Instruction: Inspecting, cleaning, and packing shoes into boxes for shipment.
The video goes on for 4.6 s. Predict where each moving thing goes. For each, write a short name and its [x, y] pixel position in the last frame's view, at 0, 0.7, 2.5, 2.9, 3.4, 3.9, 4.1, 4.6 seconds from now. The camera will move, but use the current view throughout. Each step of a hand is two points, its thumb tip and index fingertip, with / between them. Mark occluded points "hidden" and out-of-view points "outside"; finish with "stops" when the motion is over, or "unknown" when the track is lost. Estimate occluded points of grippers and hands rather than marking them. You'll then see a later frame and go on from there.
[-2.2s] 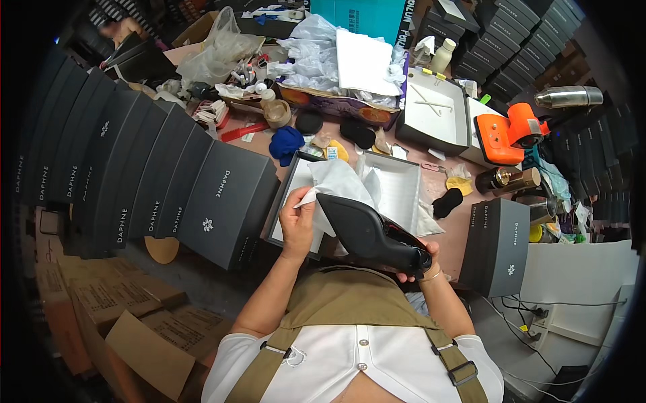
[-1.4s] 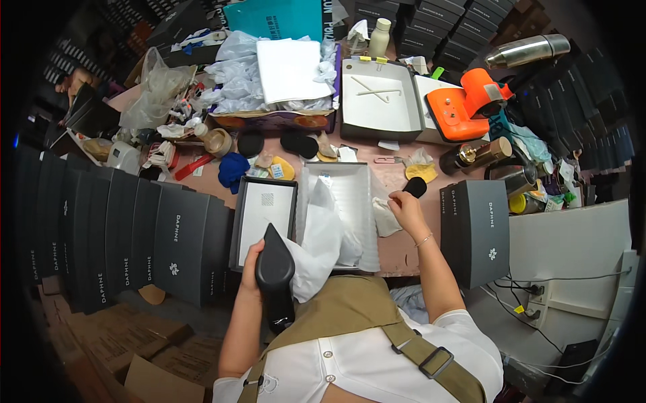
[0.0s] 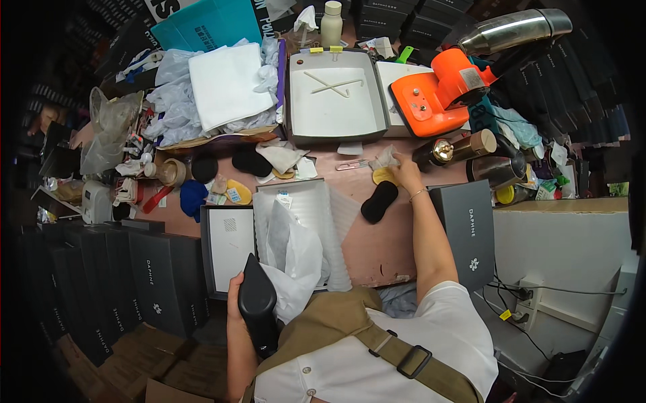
black high-heeled shoe: [257, 304] [260, 310] [231, 300] [236, 297] [233, 299] [228, 303] [218, 306] [237, 309]
white shoe dust bag: [293, 272] [294, 285] [256, 277] [260, 275] [255, 278] [249, 282] [235, 281] [261, 271]
stained yellow sponge: [385, 174] [291, 229] [166, 171] [162, 159] [197, 120] [168, 162] [174, 167] [243, 280]
small clear bottle: [157, 171] [157, 171] [157, 171] [159, 176] [172, 152] [162, 176] [159, 170] [159, 170]
left hand: [241, 272]/[257, 269] [243, 281]/[260, 277] [213, 274]/[230, 272] [222, 274]/[234, 270] [217, 275]/[231, 273] [210, 280]/[224, 276] [194, 285]/[214, 278] [216, 279]/[232, 277]
right hand: [392, 164]/[394, 158] [302, 231]/[295, 217] [163, 181]/[163, 174] [163, 170]/[153, 161] [182, 129]/[190, 113] [164, 173]/[157, 161] [164, 180]/[165, 169] [241, 290]/[235, 286]

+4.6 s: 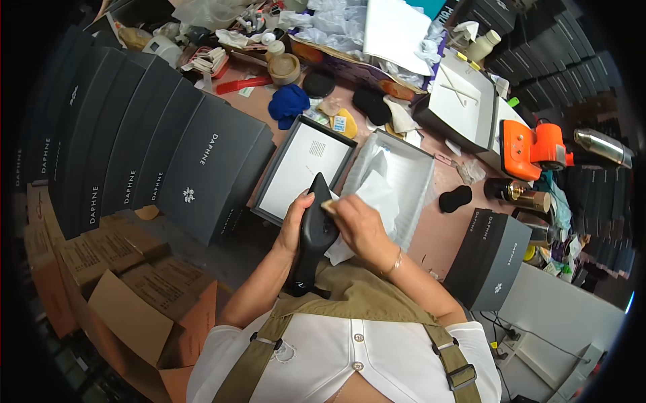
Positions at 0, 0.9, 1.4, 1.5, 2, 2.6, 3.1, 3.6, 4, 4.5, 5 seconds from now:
black high-heeled shoe: [314, 235] [313, 241] [312, 239] [317, 239] [319, 239] [313, 231] [312, 235] [319, 227] [324, 221] [305, 217] [316, 227]
white shoe dust bag: [368, 207] [370, 216] [374, 213] [381, 206] [381, 210] [370, 213] [384, 210] [381, 219] [379, 219] [364, 211] [374, 193]
stained yellow sponge: [330, 208] [318, 253] [317, 245] [327, 199] [329, 186] [366, 215] [322, 206] [417, 131] stops
black oval sponge: [455, 198] [455, 198] [455, 198] [455, 198] [455, 198] [455, 198] [455, 198] [455, 198] [451, 171] [326, 85] [320, 170]
left hand: [309, 193]/[327, 199] [297, 201]/[322, 208] [305, 201]/[327, 208] [309, 198]/[332, 205] [308, 194]/[332, 200] [300, 193]/[324, 200] [307, 191]/[332, 199] [312, 185]/[337, 194] [322, 180]/[342, 188] [297, 183]/[316, 187] [304, 188]/[327, 183]
right hand: [335, 216]/[333, 209] [327, 263]/[332, 260] [324, 256]/[332, 250] [331, 208]/[340, 205] [329, 202]/[334, 198] [366, 222]/[370, 214] [336, 217]/[335, 210] [457, 172]/[470, 170] [449, 177]/[455, 166] [335, 93]/[329, 82] [317, 188]/[326, 184]

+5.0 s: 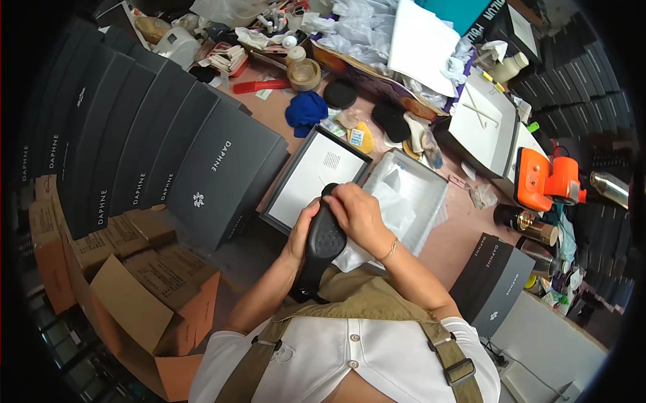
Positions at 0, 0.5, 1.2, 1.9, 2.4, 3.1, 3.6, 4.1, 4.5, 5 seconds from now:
black high-heeled shoe: [322, 245] [330, 254] [343, 234] [374, 278] [387, 270] hidden hidden hidden hidden hidden
white shoe dust bag: [384, 217] [386, 264] [385, 213] [392, 222] [410, 218] [446, 289] [460, 267] [452, 272] [466, 269] [474, 298]
black oval sponge: [331, 191] [358, 194] [453, 216] stops
dark gray shoebox base: [402, 205] [402, 205] [402, 205] [402, 205] [402, 205] [402, 205] [391, 214] [401, 227] stops
white ribbed foam sheet: [424, 207] [424, 207] [424, 207] [424, 207] [424, 207] [424, 207] [424, 207] [408, 230] [423, 242] [447, 273]
left hand: [314, 205]/[338, 201] [326, 218]/[353, 216] [297, 187]/[328, 184] [369, 181]/[363, 171] [384, 233]/[386, 226] [397, 315]/[414, 322] [341, 248]/[335, 252] [355, 251]/[351, 247] [388, 231]/[395, 210] [415, 233]/[415, 220]
right hand: [327, 208]/[336, 206] [354, 199]/[363, 196] [384, 275]/[354, 248] [390, 329]/[385, 289] [411, 294]/[390, 277] [428, 285]/[427, 267] [411, 272]/[425, 261] [362, 231]/[374, 220] [440, 264]/[446, 254] [482, 283]/[490, 274]

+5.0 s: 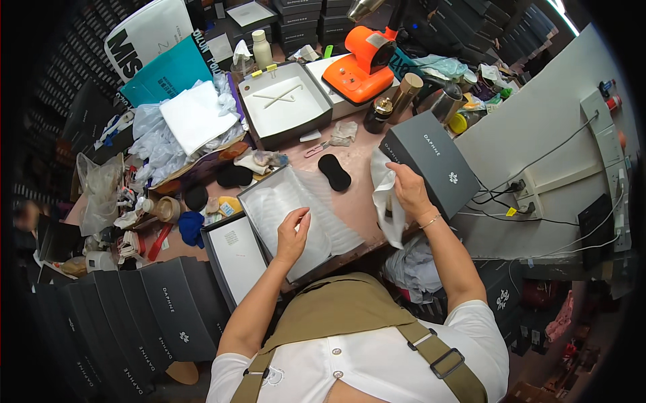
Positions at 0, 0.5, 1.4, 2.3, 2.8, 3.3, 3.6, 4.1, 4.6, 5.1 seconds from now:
white shoe dust bag: [387, 196] [268, 237] [288, 221] hidden hidden hidden hidden hidden hidden hidden
dark gray Daphne shoebox lid: [238, 260] [238, 260] [238, 260] [290, 215] [281, 236] [435, 165] [447, 154] stops
dark gray shoebox base: [287, 224] [287, 224] [287, 224] [287, 224] [286, 244] [397, 182] [422, 172] stops
white ribbed foam sheet: [308, 217] [308, 217] [326, 209] [247, 236] hidden hidden hidden hidden hidden hidden
dark gray Daphne shoebox lid: [175, 309] [175, 309] [175, 309] [175, 309] [175, 309] [175, 309] [175, 309] [186, 308] [283, 249] [211, 263]
dark gray shoebox base: hidden hidden hidden hidden hidden hidden hidden [214, 301] [284, 257] [278, 245]
left hand: [311, 215]/[308, 209] [280, 257]/[270, 241] [309, 231]/[305, 227] [262, 272]/[269, 261] [266, 266]/[264, 260] [379, 263]/[372, 218] [313, 266]/[304, 244] [183, 326]/[170, 324] [262, 269]/[268, 268] [200, 289]/[203, 285]
right hand: [396, 178]/[390, 167] [331, 271]/[314, 265] [341, 236]/[337, 229] [328, 216]/[320, 211] [301, 238]/[312, 226] [471, 168]/[462, 156] [480, 141]/[480, 123] [196, 310]/[205, 277] [298, 233]/[303, 233] [297, 214]/[294, 214]

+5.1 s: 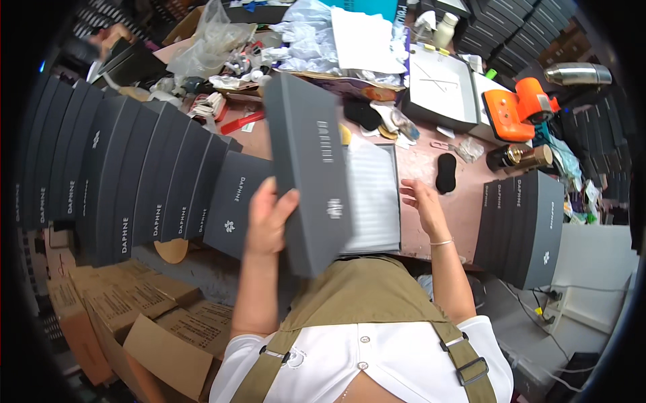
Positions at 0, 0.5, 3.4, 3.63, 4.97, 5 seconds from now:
dark gray Daphne shoebox lid: [311, 171] [246, 182] stops
white ribbed foam sheet: [370, 196] [426, 189] [392, 169] stops
white shoe dust bag: hidden [361, 204] [299, 194] [319, 200] [311, 164] [311, 164]
left hand: [297, 188]/[298, 186] [326, 213]/[324, 197] [295, 174]/[298, 163] [289, 176]/[306, 170] [341, 197]/[343, 180] [349, 203]/[342, 179]
right hand: [410, 187]/[402, 184] [421, 228]/[418, 227] [347, 220]/[329, 192] [317, 220]/[308, 200] [350, 225]/[351, 214] [345, 220]/[348, 213]

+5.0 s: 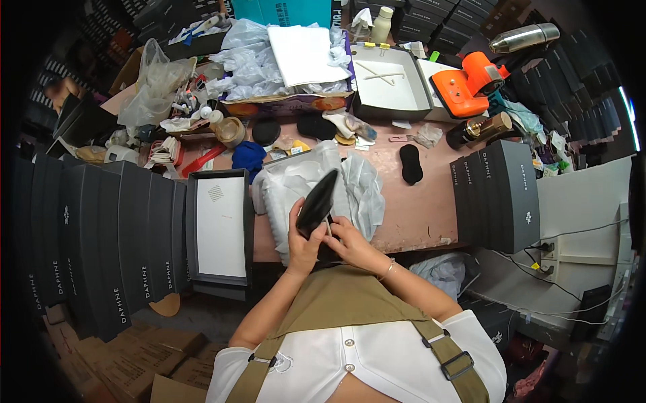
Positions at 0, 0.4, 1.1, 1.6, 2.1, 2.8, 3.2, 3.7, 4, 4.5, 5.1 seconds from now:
black high-heeled shoe: [317, 209] [309, 202] [302, 189] stops
black high-heeled shoe: hidden hidden [246, 212] [342, 228] [326, 201] [292, 211] [295, 205] [320, 248] [292, 244] [308, 254] [302, 245]
white shoe dust bag: [363, 192] [363, 192] [275, 236] [257, 251] [266, 193] [263, 208] stops
white shoe support stick: [328, 228] [366, 179] [305, 276] [350, 238] [393, 198] [305, 222] [378, 75] stops
white shoe support stick: hidden hidden hidden [352, 217] [345, 204] [298, 214] [370, 72] stops
white tissue stuffing wad: hidden hidden hidden [296, 243] [293, 200] [289, 195] [276, 177] [286, 215] [292, 239] [306, 204] [306, 204]
white toe insert: hidden hidden hidden hidden hidden hidden hidden hidden [281, 229] [290, 235] [316, 194]
left hand: [322, 223]/[309, 201] [321, 210]/[304, 192] [262, 246]/[286, 229] [206, 249]/[220, 251] [270, 204]/[268, 203] [279, 213]/[291, 202] [262, 195]/[301, 190] [285, 227]/[315, 217] [258, 237]/[290, 227] [276, 243]/[302, 231] [274, 235]/[298, 225]
right hand: [324, 240]/[324, 231] [371, 196]/[376, 191] [317, 276]/[315, 269] [373, 207]/[368, 206] [356, 223]/[366, 199] [310, 234]/[314, 226] [361, 106]/[361, 88] [299, 230]/[300, 225] [317, 242]/[323, 231] [300, 246]/[301, 244] [276, 236]/[276, 231]

